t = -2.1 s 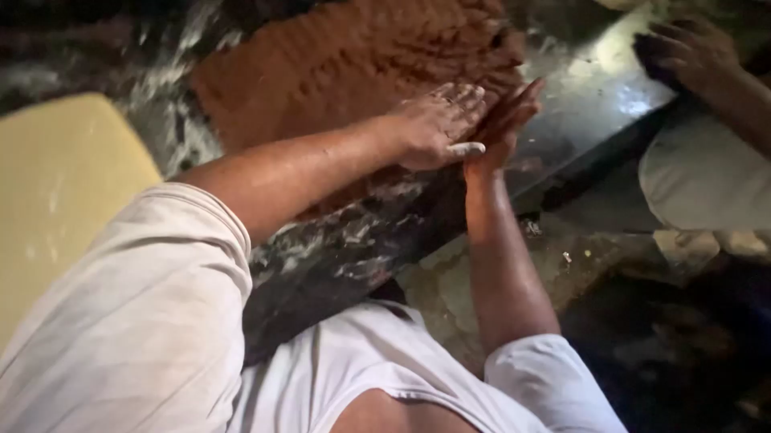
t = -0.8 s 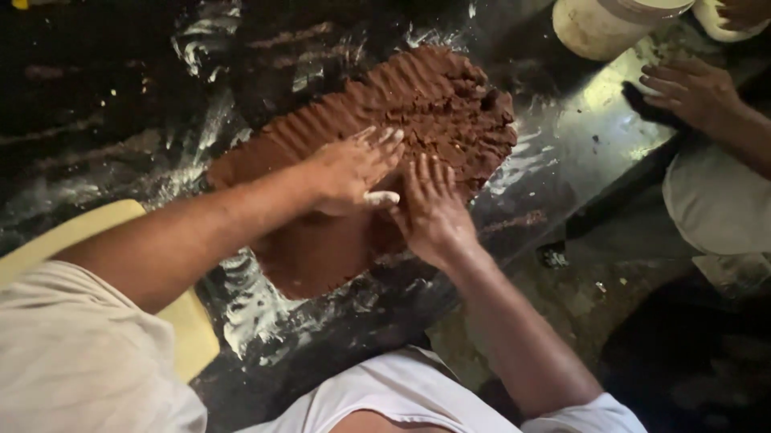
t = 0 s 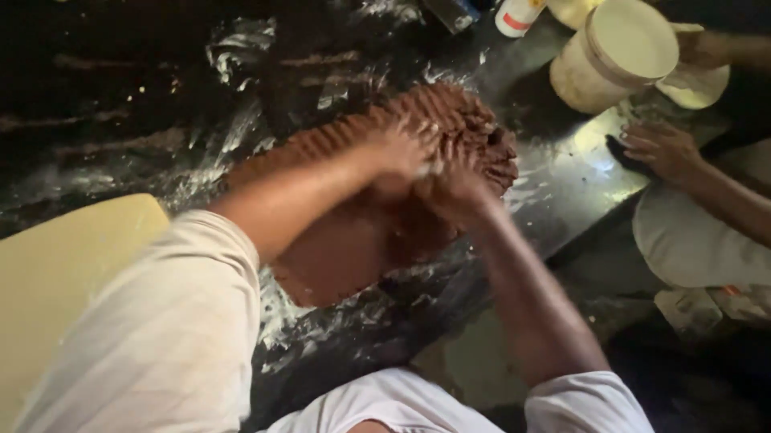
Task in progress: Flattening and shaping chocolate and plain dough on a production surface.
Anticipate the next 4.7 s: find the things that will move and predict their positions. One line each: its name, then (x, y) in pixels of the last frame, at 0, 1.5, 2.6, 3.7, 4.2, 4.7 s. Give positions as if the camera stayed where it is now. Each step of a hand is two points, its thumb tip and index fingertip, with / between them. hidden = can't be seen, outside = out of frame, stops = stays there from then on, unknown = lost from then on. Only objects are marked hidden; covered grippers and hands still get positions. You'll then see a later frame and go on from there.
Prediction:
chocolate dough slab: (367, 198) (364, 185) (390, 189) (399, 221) (411, 219) (415, 208)
left hand: (429, 168)/(428, 147) (432, 128)/(425, 93) (404, 105)/(381, 135) (410, 27)/(422, 68) (364, 35)/(401, 66) (339, 80)/(372, 114)
right hand: (414, 178)/(422, 150) (426, 137)/(434, 98) (430, 67)/(455, 31) (469, 20)/outside (435, 65)/(451, 38) (385, 75)/(400, 39)

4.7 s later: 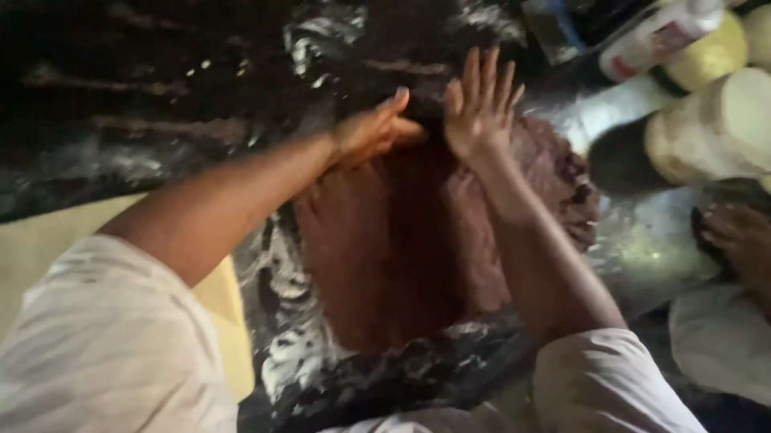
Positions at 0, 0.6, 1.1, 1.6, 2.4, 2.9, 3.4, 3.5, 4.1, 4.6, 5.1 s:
chocolate dough slab: (440, 235) (444, 229) (456, 217) (459, 215) (488, 183) (402, 189) (409, 175) (450, 159) (483, 198) (474, 182) (469, 165)
left hand: (397, 96)/(415, 134) (349, 82)/(383, 117) (310, 102)/(344, 121) (290, 160)/(278, 130) (318, 159)/(299, 135) (308, 174)/(278, 152) (332, 136)/(311, 116) (339, 138)/(329, 135) (335, 219)/(319, 187) (338, 235)/(323, 202) (332, 251)/(317, 210)
right hand: (438, 100)/(458, 68) (409, 109)/(421, 75) (375, 109)/(385, 77) (335, 127)/(339, 87) (328, 135)/(318, 102) (304, 112)/(303, 84) (334, 95)/(337, 80) (352, 101)/(353, 88) (320, 145)/(319, 105) (327, 152)/(324, 114) (348, 166)/(343, 126)

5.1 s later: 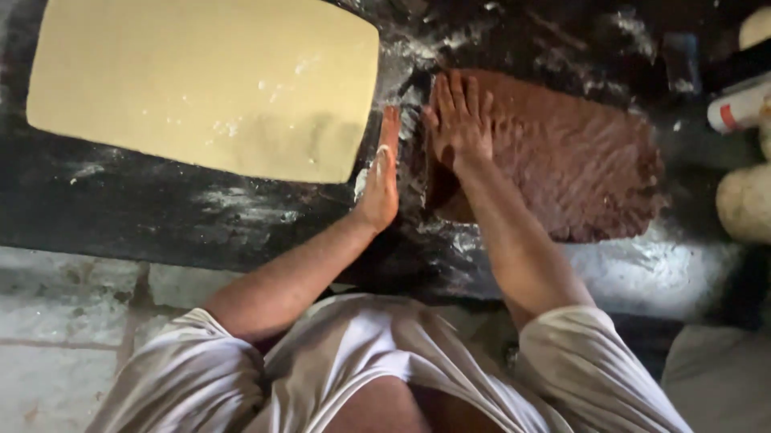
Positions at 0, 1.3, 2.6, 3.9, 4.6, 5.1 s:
chocolate dough slab: (540, 154) (565, 159) (490, 165) (547, 189) (546, 191) (578, 199)
left hand: (386, 151)/(389, 114) (549, 90)/(545, 47) (515, 144)/(521, 129) (608, 115)/(613, 67) (585, 156)/(591, 114) (602, 190)/(617, 143)
right hand: (430, 103)/(443, 66) (504, 133)/(534, 104) (588, 315)/(606, 295) (683, 255)/(670, 227) (691, 265)/(683, 239) (684, 261)/(674, 238)

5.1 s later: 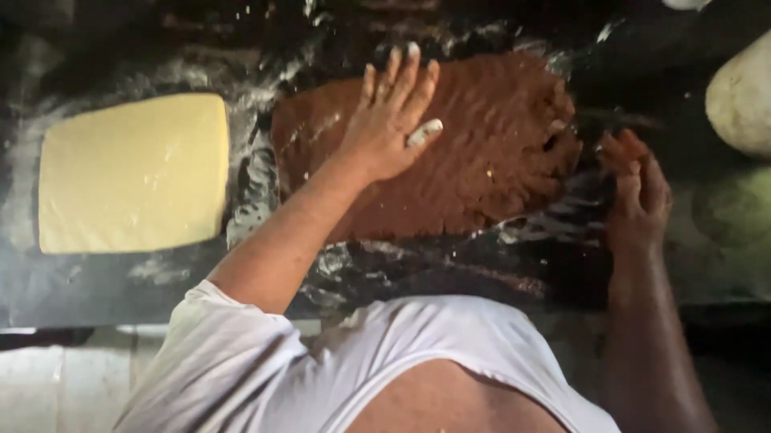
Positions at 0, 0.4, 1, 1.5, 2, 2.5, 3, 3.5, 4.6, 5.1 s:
chocolate dough slab: (422, 150) (426, 141) (430, 133) (430, 131) (431, 132) (427, 135) (417, 140) (411, 142) (419, 134) (403, 136)
left hand: (442, 128)/(434, 69) (423, 170)/(414, 113) (397, 193)/(386, 144) (359, 178)/(346, 137) (347, 187)/(333, 142) (331, 170)/(311, 128) (315, 127)/(294, 102) (305, 129)/(280, 100) (204, 69)/(246, 60) (245, 99)/(269, 82)
right hand: (633, 165)/(628, 135) (627, 156)/(624, 130) (622, 151)/(624, 127) (618, 151)/(615, 130) (613, 151)/(604, 132) (610, 148)/(605, 129) (611, 144)/(606, 127) (611, 143)/(600, 127) (624, 144)/(612, 128) (640, 136)/(624, 130)

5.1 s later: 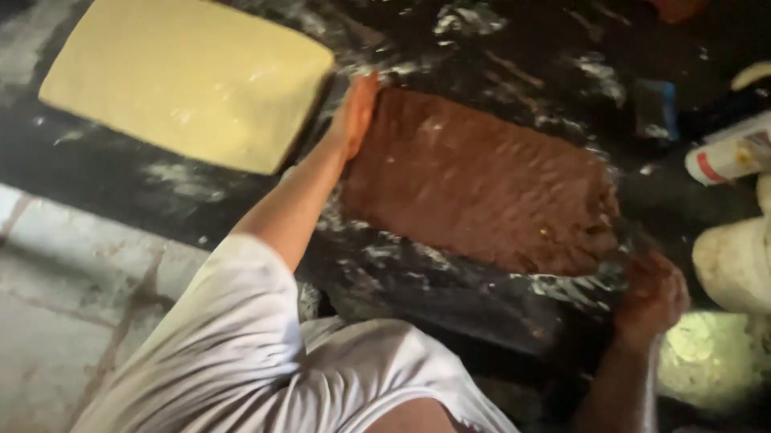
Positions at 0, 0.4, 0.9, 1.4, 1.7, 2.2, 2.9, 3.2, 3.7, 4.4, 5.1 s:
chocolate dough slab: (476, 180) (447, 180) (436, 182) (465, 167) (462, 158) (451, 144) (432, 153) (430, 145) (446, 139) (460, 143) (444, 136)
left hand: (363, 73)/(385, 69) (351, 81)/(373, 75) (358, 87)/(370, 73) (362, 104)/(373, 86) (357, 124)/(367, 105) (344, 155)/(354, 132) (327, 166)/(344, 145) (329, 166)/(341, 141) (334, 163)/(346, 140) (337, 164)/(350, 138) (347, 162)/(358, 138)
right hand: (673, 280)/(661, 269) (488, 83)/(488, 67) (380, 74)/(398, 49) (376, 94)/(391, 68) (369, 103)/(384, 73) (364, 138)/(376, 106) (381, 105)/(394, 84) (365, 114)/(381, 82) (394, 143)/(421, 119) (428, 86)/(454, 61) (416, 136)/(435, 103)

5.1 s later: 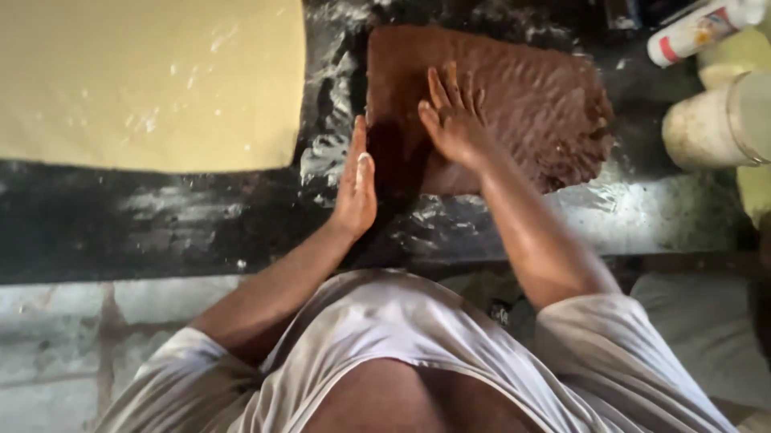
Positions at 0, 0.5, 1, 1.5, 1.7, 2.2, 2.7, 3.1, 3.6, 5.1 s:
chocolate dough slab: (482, 114) (492, 117) (503, 114) (536, 117) (568, 122) (510, 109) (491, 107) (483, 113) (479, 118) (500, 138)
left hand: (367, 156)/(362, 123) (428, 145)/(417, 82) (498, 132)/(488, 91) (558, 114)/(545, 77) (587, 25)/(620, 5) (526, 76)/(507, 30) (533, 114)/(511, 70) (549, 124)/(523, 87) (583, 137)/(562, 95) (564, 143)/(549, 96)
right hand: (422, 109)/(436, 67) (431, 128)/(451, 90) (653, 162)/(638, 140) (654, 191)/(640, 170) (655, 190)/(643, 169) (653, 186)/(643, 166) (636, 185)/(632, 166) (634, 188)/(629, 170) (624, 189)/(617, 174) outside

